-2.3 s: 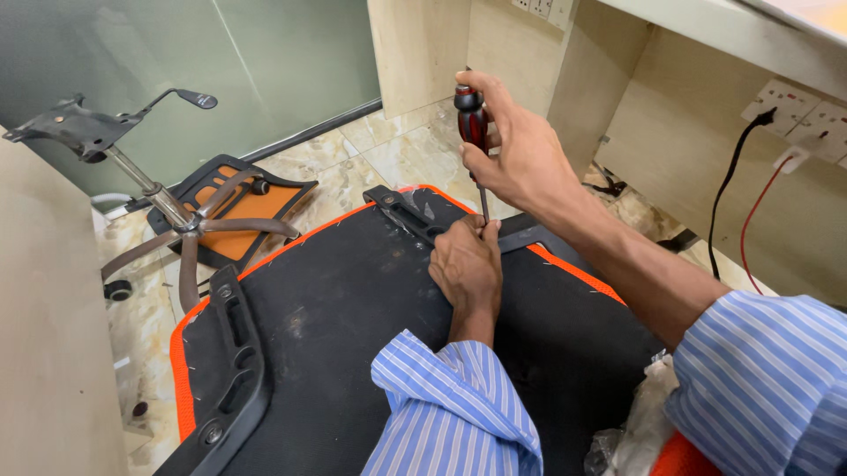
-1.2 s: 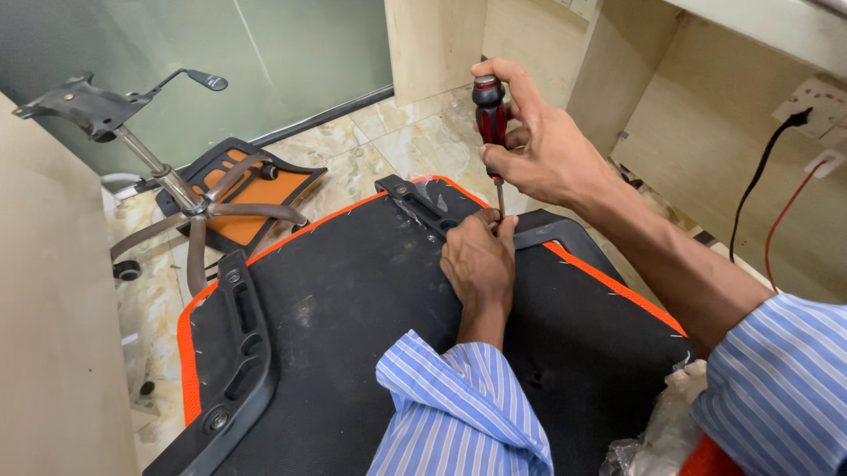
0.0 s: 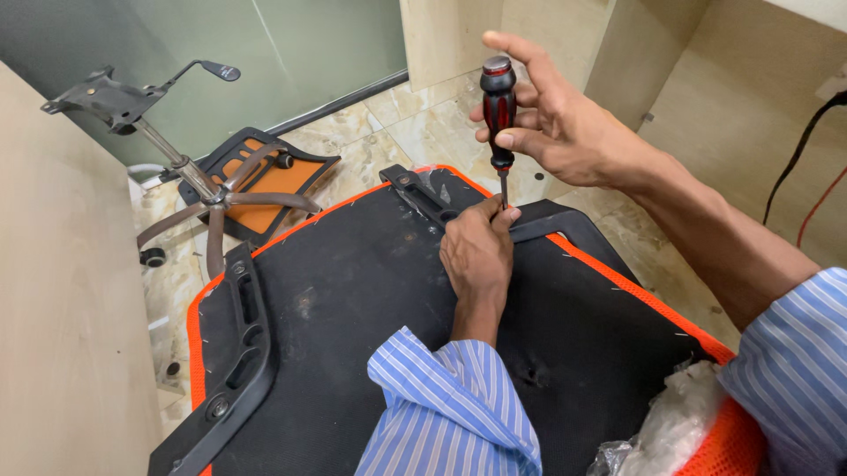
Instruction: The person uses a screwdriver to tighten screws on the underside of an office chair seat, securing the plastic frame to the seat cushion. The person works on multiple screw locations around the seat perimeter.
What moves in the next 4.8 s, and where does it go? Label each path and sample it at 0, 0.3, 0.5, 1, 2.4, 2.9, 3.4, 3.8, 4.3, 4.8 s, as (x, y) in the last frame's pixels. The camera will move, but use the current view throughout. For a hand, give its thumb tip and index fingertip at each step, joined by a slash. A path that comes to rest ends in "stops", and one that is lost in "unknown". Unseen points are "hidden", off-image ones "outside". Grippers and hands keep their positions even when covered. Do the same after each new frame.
right hand: (503, 140)/(488, 42) (488, 121)/(502, 42) (486, 112)/(495, 35) (502, 115)/(505, 50) (482, 82)/(509, 55) (464, 92)/(513, 69) (476, 95)/(511, 81) (471, 114)/(489, 95) (485, 131)/(486, 119) (478, 107)/(497, 49)

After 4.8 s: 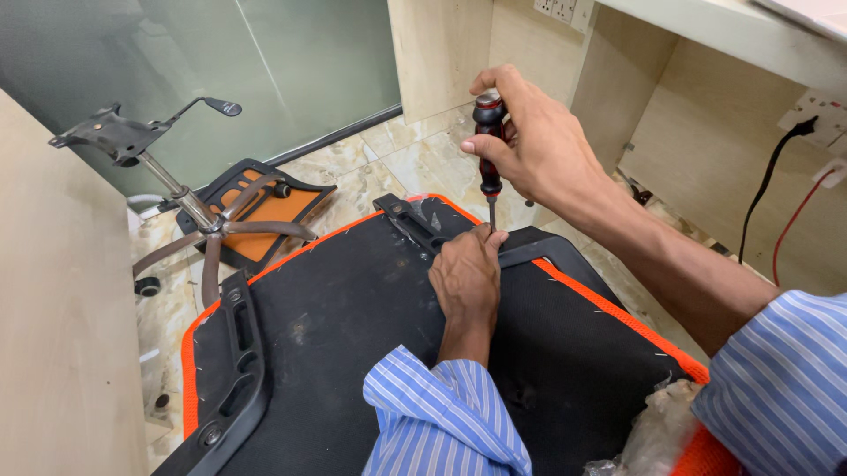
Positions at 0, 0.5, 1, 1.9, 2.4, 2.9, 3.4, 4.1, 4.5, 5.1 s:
red and black screwdriver: (490, 160) (491, 166) (498, 166) (497, 169) (499, 172) (490, 182) (499, 160) (490, 161) (483, 163) (498, 167)
left hand: (503, 230)/(491, 232) (509, 233)/(494, 231) (506, 240)/(491, 237) (507, 250)/(485, 226) (507, 256)/(477, 229) (507, 258)/(486, 227) (503, 247)/(491, 226) (514, 259)/(481, 227) (511, 244)/(488, 225) (509, 237)/(498, 235)
right hand: (467, 144)/(483, 93) (483, 147)/(477, 107) (490, 141)/(490, 99) (494, 144)/(508, 154) (523, 147)/(528, 162) (480, 159)/(482, 174) (483, 141)/(493, 88) (475, 153)/(482, 92) (462, 152)/(470, 99) (478, 145)/(485, 115)

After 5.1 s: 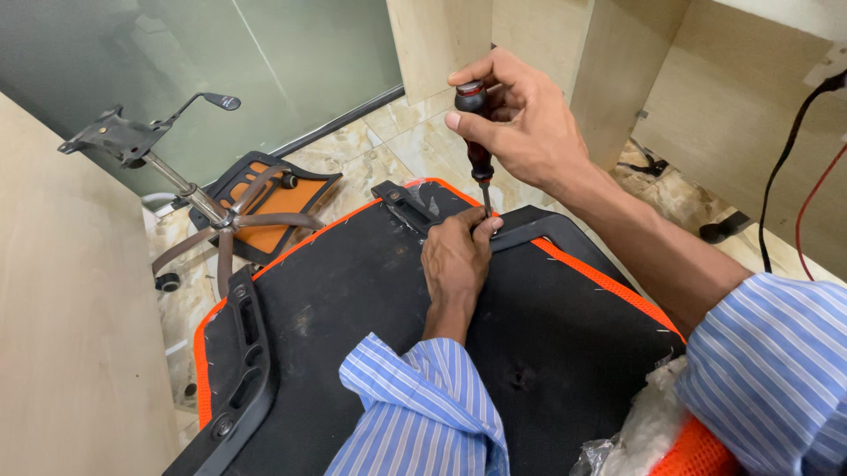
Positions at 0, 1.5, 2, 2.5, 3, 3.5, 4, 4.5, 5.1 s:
red and black screwdriver: (478, 145) (471, 144) (477, 143) (453, 152) (503, 145) (475, 148) (475, 152) (482, 147) (483, 158)
right hand: (455, 124)/(460, 91) (454, 55)/(454, 107) (467, 53)/(461, 85) (424, 64)/(424, 115) (502, 41)/(513, 82) (448, 54)/(462, 94) (439, 72)/(470, 101) (477, 47)/(470, 78) (464, 35)/(475, 92)

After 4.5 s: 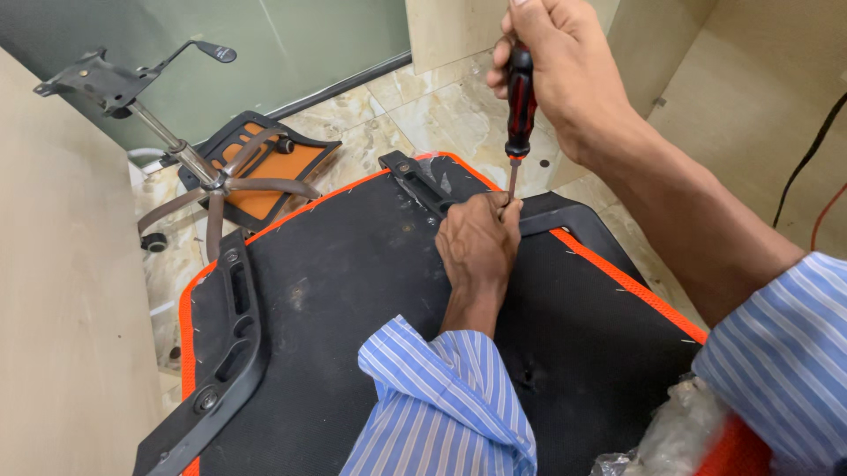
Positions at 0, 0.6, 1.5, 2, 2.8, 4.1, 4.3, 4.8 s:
red and black screwdriver: (519, 122) (519, 133) (519, 125) (536, 123) (521, 124) (532, 116) (520, 126) (530, 111)
right hand: (529, 4)/(517, 40) outside/(519, 56) (505, 15)/(511, 81) (513, 56)/(578, 93) (507, 132)/(534, 115) (550, 139)/(522, 129) (545, 140)/(513, 137) (500, 105)/(564, 87)

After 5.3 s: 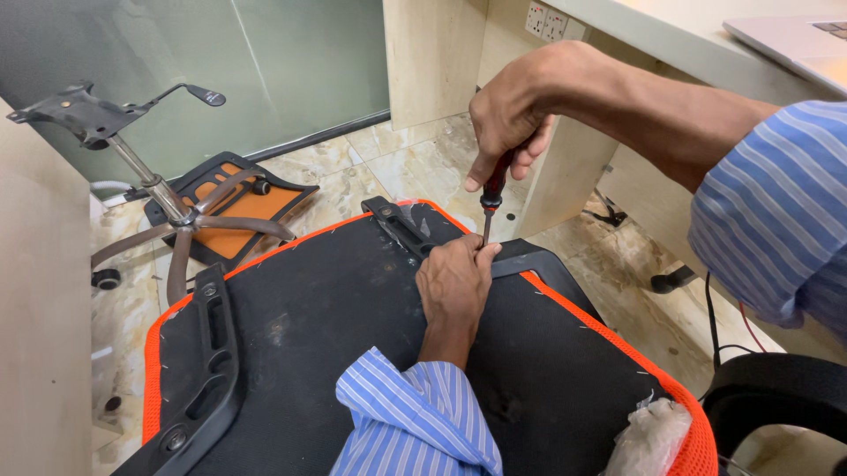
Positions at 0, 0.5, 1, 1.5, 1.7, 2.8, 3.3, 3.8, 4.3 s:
red and black screwdriver: (496, 175) (481, 180) (491, 174) (507, 176) (507, 175) hidden (496, 187) (508, 190) (525, 194)
left hand: (497, 243)/(484, 248) (497, 241)/(484, 242) (499, 243)/(486, 243) (486, 243)/(485, 222) (494, 253)/(481, 221) (506, 276)/(476, 234) (505, 275)/(475, 232) (509, 275)/(475, 245) (508, 273)/(473, 253)
right hand: (469, 191)/(515, 181) (484, 192)/(495, 178) (506, 192)/(487, 181) (532, 187)/(497, 177) (515, 207)/(483, 191) unknown

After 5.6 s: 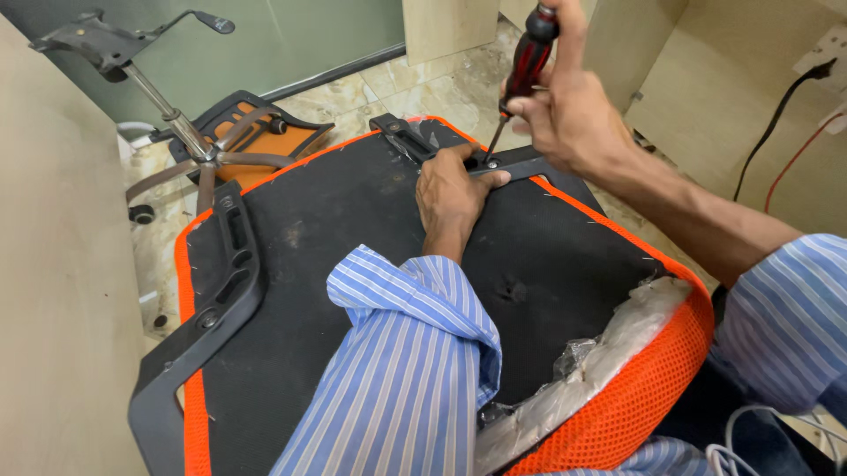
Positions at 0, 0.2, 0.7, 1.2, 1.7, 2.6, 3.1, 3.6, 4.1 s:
red and black screwdriver: (521, 79) (544, 30) (512, 65) (511, 65) (523, 66) (552, 117) (522, 50) (512, 58) (526, 64)
left hand: (508, 175)/(477, 146) (509, 175)/(477, 145) (502, 171)/(490, 143) (505, 171)/(489, 148) (505, 179)/(483, 145) (501, 183)/(468, 140) (488, 175)/(484, 161) (491, 175)/(485, 162) (492, 176)/(490, 162)
right hand: (538, 60)/(566, 1) (537, 94)/outside (516, 91)/outside (499, 91)/outside (495, 81)/(500, 87) (543, 170)/(569, 166) (538, 68)/(527, 99) (496, 89)/(493, 80) (508, 95)/(505, 88)

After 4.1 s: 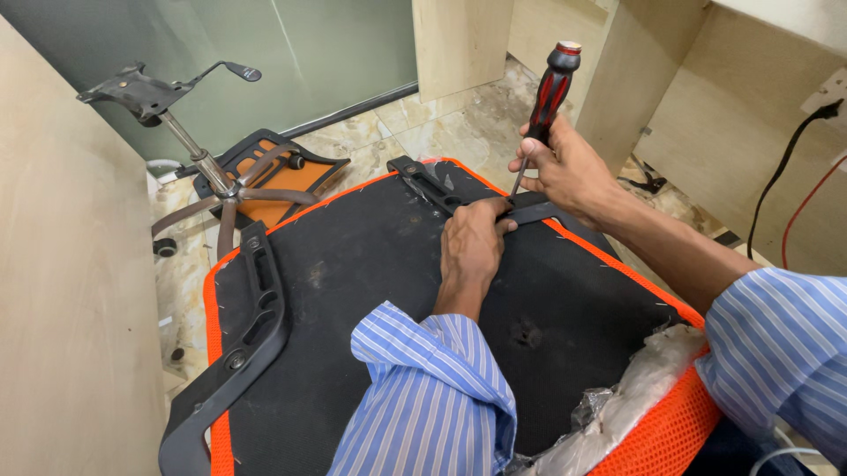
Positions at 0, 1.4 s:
red and black screwdriver: (543, 115) (524, 124)
left hand: (511, 219)/(508, 205) (518, 199)/(514, 195)
right hand: (525, 143)/(522, 136) (520, 171)/(528, 130)

